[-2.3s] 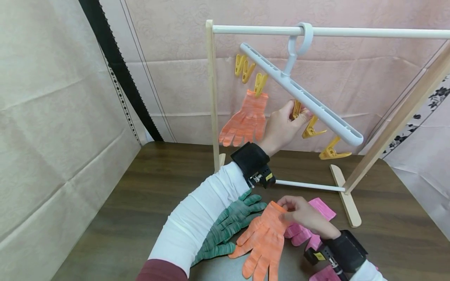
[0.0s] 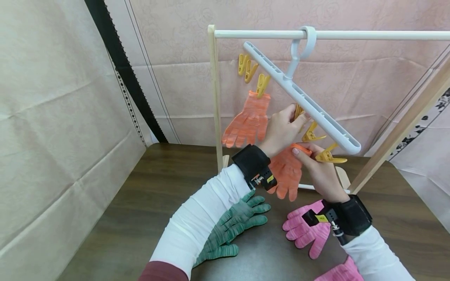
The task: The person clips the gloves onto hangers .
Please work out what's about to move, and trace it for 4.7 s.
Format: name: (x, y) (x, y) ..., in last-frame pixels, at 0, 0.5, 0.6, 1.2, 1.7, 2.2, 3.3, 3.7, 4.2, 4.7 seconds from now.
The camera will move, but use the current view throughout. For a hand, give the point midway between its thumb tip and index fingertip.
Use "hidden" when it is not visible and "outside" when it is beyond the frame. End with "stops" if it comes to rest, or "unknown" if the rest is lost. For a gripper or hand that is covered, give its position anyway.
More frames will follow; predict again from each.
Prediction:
orange knit glove: (288, 169) (287, 166) (287, 166) (287, 164) (288, 162) stops
right hand: (291, 151) (291, 146) (291, 145) (294, 141) (297, 139) (297, 139) (302, 125) (305, 125) (304, 126) (299, 129)

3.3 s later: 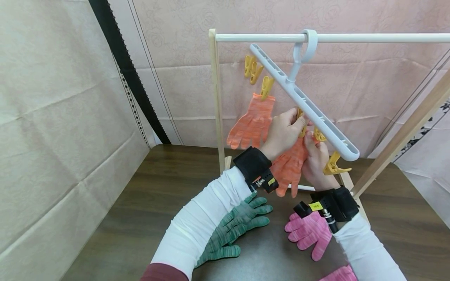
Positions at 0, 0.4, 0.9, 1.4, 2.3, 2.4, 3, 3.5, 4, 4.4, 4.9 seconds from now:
orange knit glove: (290, 163) (292, 161) (290, 162) (292, 162) (299, 158) (300, 158) (304, 156) (304, 156) (301, 152) stops
left hand: (306, 119) (304, 120) (304, 122) (306, 126) (303, 130) (303, 130) (304, 130) (302, 131) (297, 136) (293, 139) (285, 140)
right hand: (304, 127) (307, 126) (305, 128) (300, 130) (304, 146) (305, 148) (315, 164) (318, 170) (322, 175) (325, 179) (328, 185)

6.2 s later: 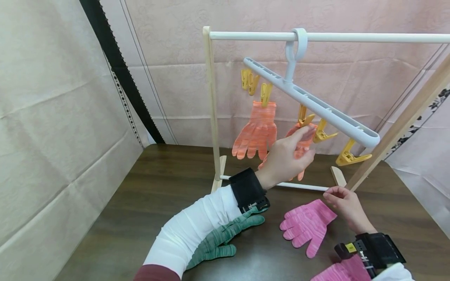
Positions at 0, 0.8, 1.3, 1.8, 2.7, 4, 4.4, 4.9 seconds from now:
left hand: (312, 139) (325, 134) (329, 135) (331, 139) (327, 136) (318, 135) (317, 136) (315, 138)
right hand: (323, 193) (318, 201) (313, 205) (313, 206) (320, 201) (319, 208) stops

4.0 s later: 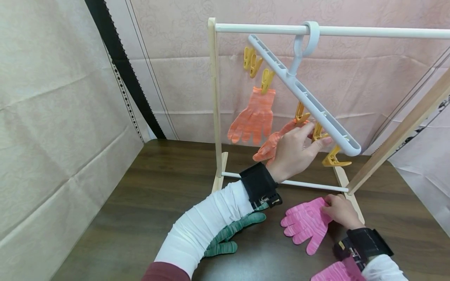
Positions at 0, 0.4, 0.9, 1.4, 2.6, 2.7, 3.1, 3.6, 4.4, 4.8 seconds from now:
pink knit glove: (308, 220) (308, 220) (307, 220) (305, 218) (301, 191) (301, 190) (301, 187) (303, 184) (304, 181) (302, 179)
left hand: (325, 133) (324, 134) (321, 136) (321, 136) (319, 134) (319, 132) (318, 133) (316, 136) (313, 137) (312, 138)
right hand: (322, 207) (322, 208) (323, 207) (321, 205) (311, 176) (311, 174) (312, 170) (314, 164) (317, 161) (314, 159)

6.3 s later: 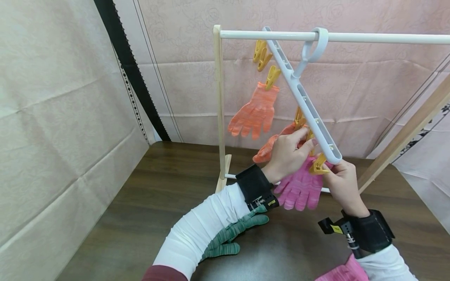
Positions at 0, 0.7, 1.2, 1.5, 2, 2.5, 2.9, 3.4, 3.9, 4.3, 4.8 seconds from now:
pink knit glove: (302, 183) (301, 181) (300, 181) (302, 177) (303, 179) (306, 174) (308, 175) (316, 174) (319, 174) stops
left hand: (312, 141) (314, 141) (315, 140) (314, 139) (311, 142) (316, 147) (320, 143) (320, 145) (317, 148) (316, 150) (314, 151)
right hand: (315, 159) (313, 161) (313, 156) (317, 150) (315, 144) (321, 142) (323, 147) (328, 151) (330, 153) (330, 162) (333, 172)

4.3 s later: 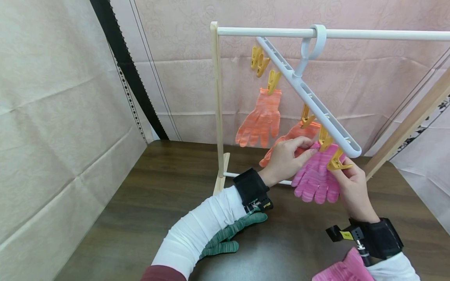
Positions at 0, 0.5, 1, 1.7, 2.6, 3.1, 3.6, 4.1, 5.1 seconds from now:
pink knit glove: (319, 173) (318, 174) (316, 171) (312, 167) stops
pink knit glove: (346, 270) (346, 270) (346, 270) (346, 270) (338, 262) (313, 253) (292, 243) (287, 242) (287, 242)
left hand: (314, 148) (312, 149) (309, 148) (307, 147) stops
right hand: (328, 160) (331, 170) (335, 184) (342, 226) (337, 242) (310, 227) (288, 215) (283, 213) (300, 226)

